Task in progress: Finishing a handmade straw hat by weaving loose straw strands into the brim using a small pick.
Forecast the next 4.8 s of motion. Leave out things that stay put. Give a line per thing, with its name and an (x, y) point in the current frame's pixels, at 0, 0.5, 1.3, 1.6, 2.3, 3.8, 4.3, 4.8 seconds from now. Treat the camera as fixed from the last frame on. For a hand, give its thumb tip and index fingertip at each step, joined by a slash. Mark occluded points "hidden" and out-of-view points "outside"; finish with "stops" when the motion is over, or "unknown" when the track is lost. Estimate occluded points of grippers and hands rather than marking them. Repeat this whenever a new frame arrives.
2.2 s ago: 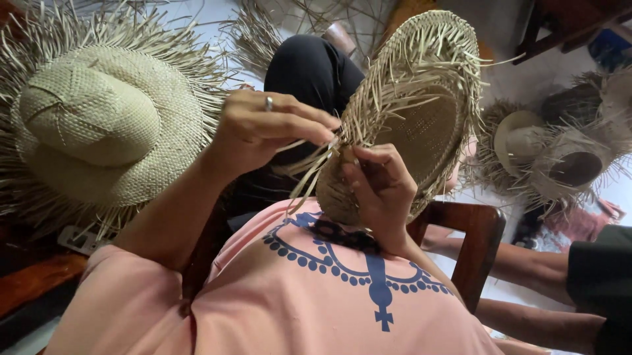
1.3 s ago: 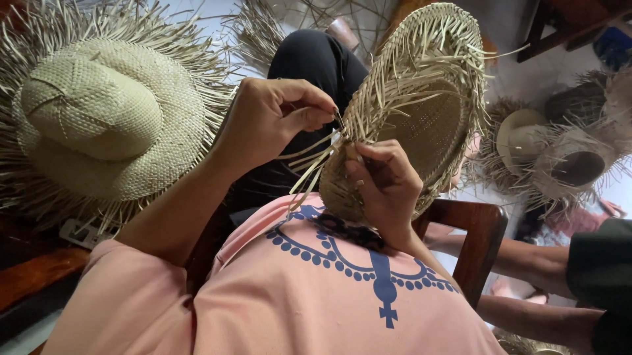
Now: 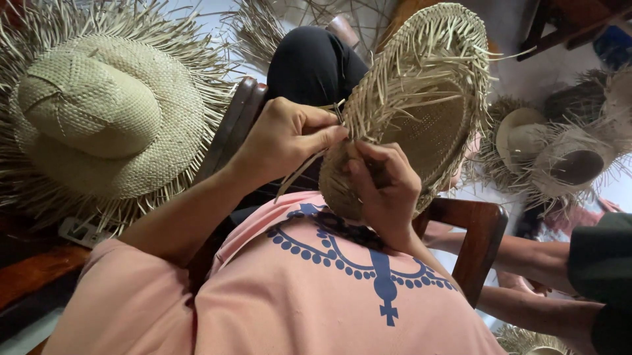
small metal weaving pick: (349, 136) (360, 155) (363, 182) (360, 183) (373, 163) (362, 158) stops
left hand: (350, 136)/(348, 129) (354, 130)/(361, 129) (351, 123)/(362, 121) (348, 122)/(357, 122) (337, 121)/(350, 127) (335, 136)/(349, 137) (344, 138)/(358, 140) (345, 139)/(357, 138)
right hand: (351, 159)/(362, 144) (375, 179)/(364, 151) (378, 207)/(368, 181) (376, 209)/(369, 184) (380, 163)/(373, 157) (366, 175)/(367, 157) stops

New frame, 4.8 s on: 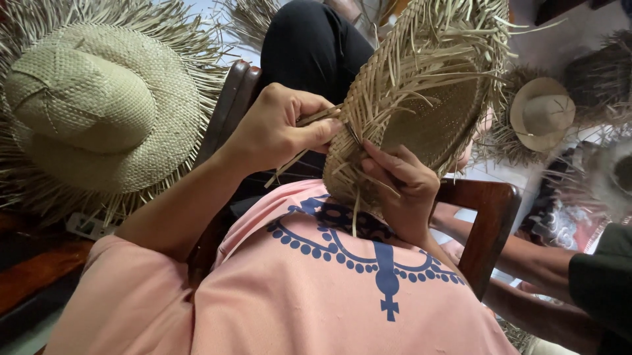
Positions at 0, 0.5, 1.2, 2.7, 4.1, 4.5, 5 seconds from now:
small metal weaving pick: (359, 144) (356, 138) (360, 142) (356, 123) (352, 128) (359, 151) (357, 151)
left hand: (338, 126)/(352, 124) (335, 124)/(347, 118) (334, 108)/(346, 118) (333, 99)/(344, 116) (324, 102)/(331, 95) (320, 86)/(316, 95) (338, 143)/(328, 149)
right hand: (362, 161)/(367, 144) (357, 155)/(363, 136) (355, 157)/(367, 144) (361, 144)/(370, 129) (345, 148)/(356, 128) (343, 148)/(352, 129) (345, 147)/(349, 131)

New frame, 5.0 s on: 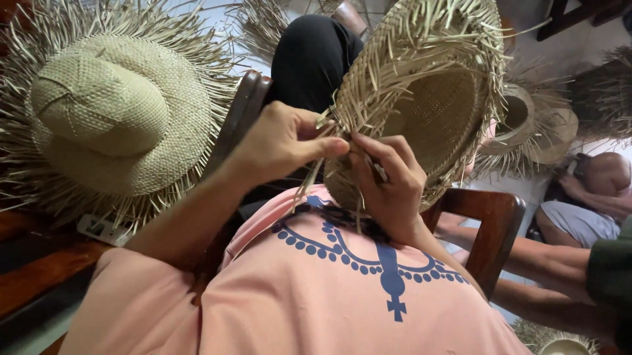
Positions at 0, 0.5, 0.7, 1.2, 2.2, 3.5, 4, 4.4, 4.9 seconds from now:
unfinished woven straw hat: (418, 97) (421, 95) (423, 96) (426, 98) (421, 95) (423, 102) (428, 100) stops
small metal weaving pick: (365, 156) (356, 149) (360, 153) (368, 174) (377, 162) (370, 148) (397, 155) (386, 151) (371, 145)
left hand: (347, 148)/(336, 154) (347, 125)/(349, 124) (346, 118)/(351, 121) (349, 117)/(356, 114) (337, 123)/(350, 125) (342, 141)/(354, 142) (345, 141)/(355, 141) stops
right hand: (353, 151)/(358, 136) (370, 167)/(366, 146) (365, 179)/(367, 157) (374, 193)/(371, 172) (383, 172)/(368, 171) (375, 165)/(375, 155) (366, 145)/(381, 150) (380, 168)/(379, 147) (379, 163)/(376, 154)

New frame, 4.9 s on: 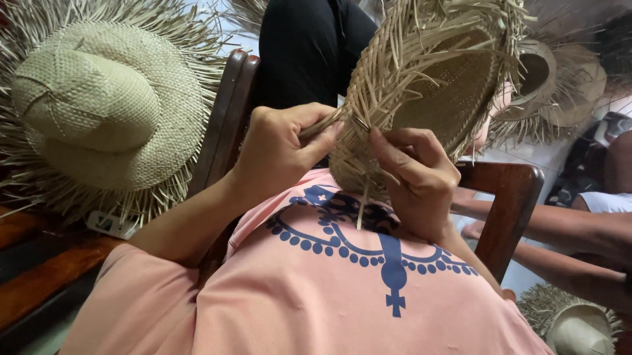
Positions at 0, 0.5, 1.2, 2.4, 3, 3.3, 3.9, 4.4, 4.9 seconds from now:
small metal weaving pick: (366, 129) (364, 130) (362, 124) (353, 126) (357, 124) (354, 122) (356, 121) (359, 132) (357, 143)
left hand: (337, 124)/(348, 122) (340, 124)/(348, 123) (343, 113)/(353, 119) (338, 105)/(347, 115) (341, 107)/(355, 115) (340, 108)/(352, 110) (344, 113)/(355, 111) (353, 113)/(358, 95) (328, 100)/(339, 108)
right hand: (376, 148)/(372, 138) (380, 151)/(369, 139) (374, 137)/(364, 133) (355, 150)/(362, 127) (359, 146)/(363, 126) (361, 145)/(360, 127) (366, 147)/(360, 127) (355, 148)/(359, 127) (356, 159)/(362, 142)

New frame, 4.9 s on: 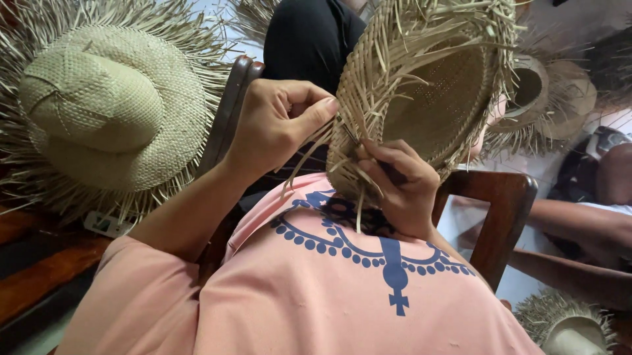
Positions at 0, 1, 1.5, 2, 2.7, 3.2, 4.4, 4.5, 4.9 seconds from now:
small metal weaving pick: (359, 146) (363, 138) (360, 133) (352, 130) (343, 117) (340, 118) (350, 138) (349, 131) (360, 138)
left hand: (333, 103)/(343, 112) (328, 120)/(342, 116) (341, 129)/(346, 131) (324, 129)/(341, 133) (323, 109)/(324, 104) (325, 110)/(324, 102) (340, 140)/(339, 136) (343, 128)/(345, 129) (345, 118)/(350, 120)
right hand: (358, 162)/(364, 145) (363, 147)/(374, 143) (353, 143)/(369, 133) (355, 148)/(360, 139) (353, 142)/(357, 133) (351, 144)/(357, 137) (350, 145)/(357, 131) (355, 146)/(360, 131) (375, 158)/(365, 128)

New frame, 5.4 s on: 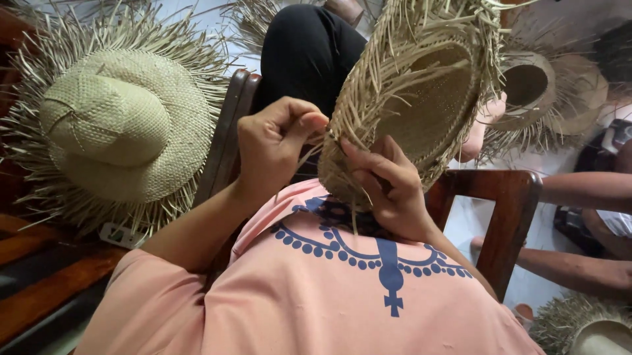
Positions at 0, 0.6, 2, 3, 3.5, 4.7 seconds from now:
small metal weaving pick: (342, 144) (345, 148) (377, 174) (368, 147) (376, 144) (353, 139)
left hand: (321, 110)/(326, 118) (328, 117)/(331, 112) (326, 118)/(335, 117) (316, 118)/(328, 119) (317, 126)/(328, 123) (328, 130)/(336, 126)
right hand: (357, 168)/(346, 141) (360, 172)/(349, 139) (372, 170)/(367, 149) (330, 134)/(345, 133) (341, 128)/(348, 131) (368, 158)/(359, 142)

